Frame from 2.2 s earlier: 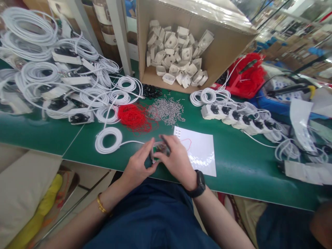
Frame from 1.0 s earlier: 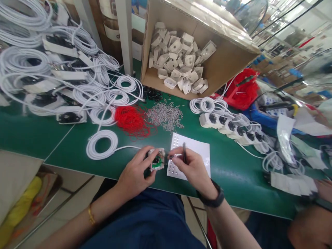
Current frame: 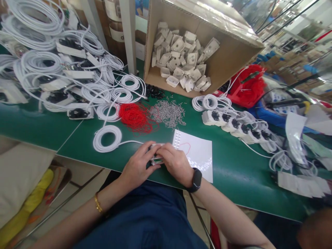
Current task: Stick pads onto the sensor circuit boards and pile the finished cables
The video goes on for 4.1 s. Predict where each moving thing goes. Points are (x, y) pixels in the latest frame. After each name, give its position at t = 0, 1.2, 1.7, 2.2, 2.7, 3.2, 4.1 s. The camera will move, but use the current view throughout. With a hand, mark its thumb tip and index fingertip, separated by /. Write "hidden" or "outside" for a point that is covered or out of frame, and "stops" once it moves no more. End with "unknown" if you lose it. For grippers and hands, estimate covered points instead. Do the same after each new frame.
white sensor unit with coiled cable: (157, 155) (156, 155) (159, 154) (161, 154) (171, 176) (172, 177) (167, 158)
black tweezers: hidden hidden (200, 152) (207, 173) (208, 180) (208, 179) (210, 177)
left hand: (158, 163)/(161, 146) (160, 163)/(161, 146) (159, 163)/(161, 146) (161, 164)/(161, 147) (165, 187)/(178, 171) (169, 187)/(179, 171) (167, 168)/(166, 150)
right hand: (162, 155)/(155, 154) (162, 155)/(159, 156) (188, 147)/(177, 149) (197, 166)/(195, 167) (195, 170)/(193, 172) (195, 171)/(193, 175) (200, 172)/(199, 171)

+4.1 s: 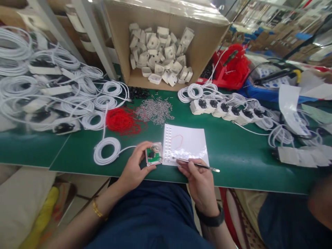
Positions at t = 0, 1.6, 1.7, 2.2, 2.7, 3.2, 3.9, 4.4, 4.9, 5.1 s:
white sensor unit with coiled cable: (154, 154) (151, 152) (151, 153) (154, 153) (157, 154) (160, 156) (158, 153) (160, 153) (147, 149) (145, 146)
black tweezers: (197, 165) (179, 153) (180, 153) (225, 110) hidden hidden hidden (164, 141) (163, 139) (162, 138)
white plastic sensor cover: hidden hidden hidden hidden hidden (181, 150) (167, 150) (164, 153) (151, 148) (146, 145)
left hand: (155, 164)/(151, 147) (153, 165)/(145, 142) (153, 165)/(145, 144) (151, 162)/(154, 153) unknown
right hand: (187, 161)/(188, 161) (164, 151)/(165, 152) (164, 150)/(165, 151) (194, 108)/(190, 105) (167, 70)/(172, 74) (185, 146)/(177, 144) (166, 148)/(162, 140) (161, 154)/(157, 140) (147, 156)/(148, 151) (143, 155)/(148, 152)

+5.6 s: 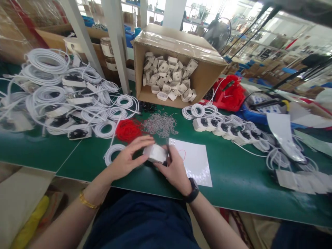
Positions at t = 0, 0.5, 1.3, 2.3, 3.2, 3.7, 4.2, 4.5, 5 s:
black tweezers: (168, 150) (184, 129) (167, 141) (165, 152) (171, 130) (166, 129) (164, 127) (169, 139) (175, 158)
white plastic sensor cover: (157, 153) (152, 166) (152, 166) (152, 166) hidden hidden hidden hidden hidden
left hand: (147, 152)/(153, 141) (161, 129)/(162, 128) (147, 129)/(145, 127) (143, 156)/(144, 158) (145, 164)/(146, 167) unknown
right hand: (157, 160)/(158, 150) (179, 138)/(178, 137) (164, 148)/(161, 147) (161, 155)/(157, 156) (170, 135)/(171, 129) (173, 131)/(169, 132) (172, 128)/(167, 128) (161, 143)/(163, 146) (165, 163)/(163, 164)

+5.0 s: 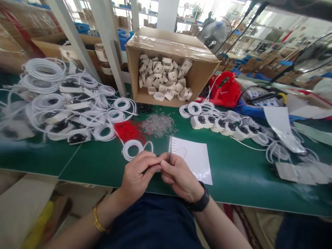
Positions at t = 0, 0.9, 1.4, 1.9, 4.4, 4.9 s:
white sensor unit with coiled cable: (153, 166) (158, 162) (159, 161) (158, 164) hidden hidden
black tweezers: (171, 156) (172, 167) (164, 171) (158, 164) hidden hidden
left hand: (159, 164)/(164, 162) (153, 175)/(153, 175) unknown
right hand: (160, 162)/(159, 163) (171, 168)/(168, 167) (170, 171)/(166, 169) (161, 172)/(158, 150) unknown

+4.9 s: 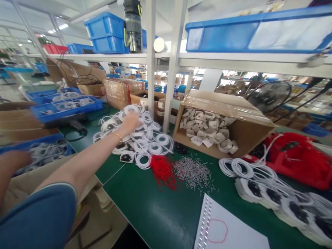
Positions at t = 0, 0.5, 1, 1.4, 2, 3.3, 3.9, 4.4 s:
white sensor unit with coiled cable: hidden (153, 124) (173, 198) (172, 205) (173, 229) (177, 227) (179, 221) (178, 217)
black tweezers: hidden hidden (187, 208) (182, 214) (187, 215) (249, 228) (243, 221) outside
red loop gasket: (217, 231) (217, 231) (217, 231) (217, 231) (217, 231) (217, 231) (232, 229) outside
left hand: (145, 119)/(139, 116) (106, 38)/(121, 55) (130, 136)/(133, 144) (160, 218)/(157, 187) outside/(176, 209) (175, 242)/(183, 212) (178, 234)/(181, 205) (179, 235)/(179, 204)

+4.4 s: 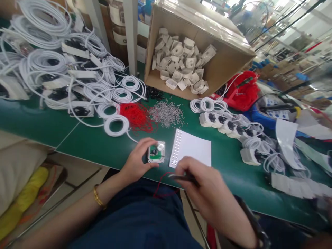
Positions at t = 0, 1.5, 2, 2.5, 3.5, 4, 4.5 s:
white sensor unit with coiled cable: (156, 152) (156, 153) hidden hidden (155, 160) (156, 161) (157, 158)
black tweezers: (183, 178) (156, 138) hidden hidden (169, 149) (171, 155) (170, 158)
left hand: (158, 162)/(157, 143) (155, 167)/(148, 145) unknown
right hand: (177, 172)/(176, 177) (154, 143)/(154, 145) unknown

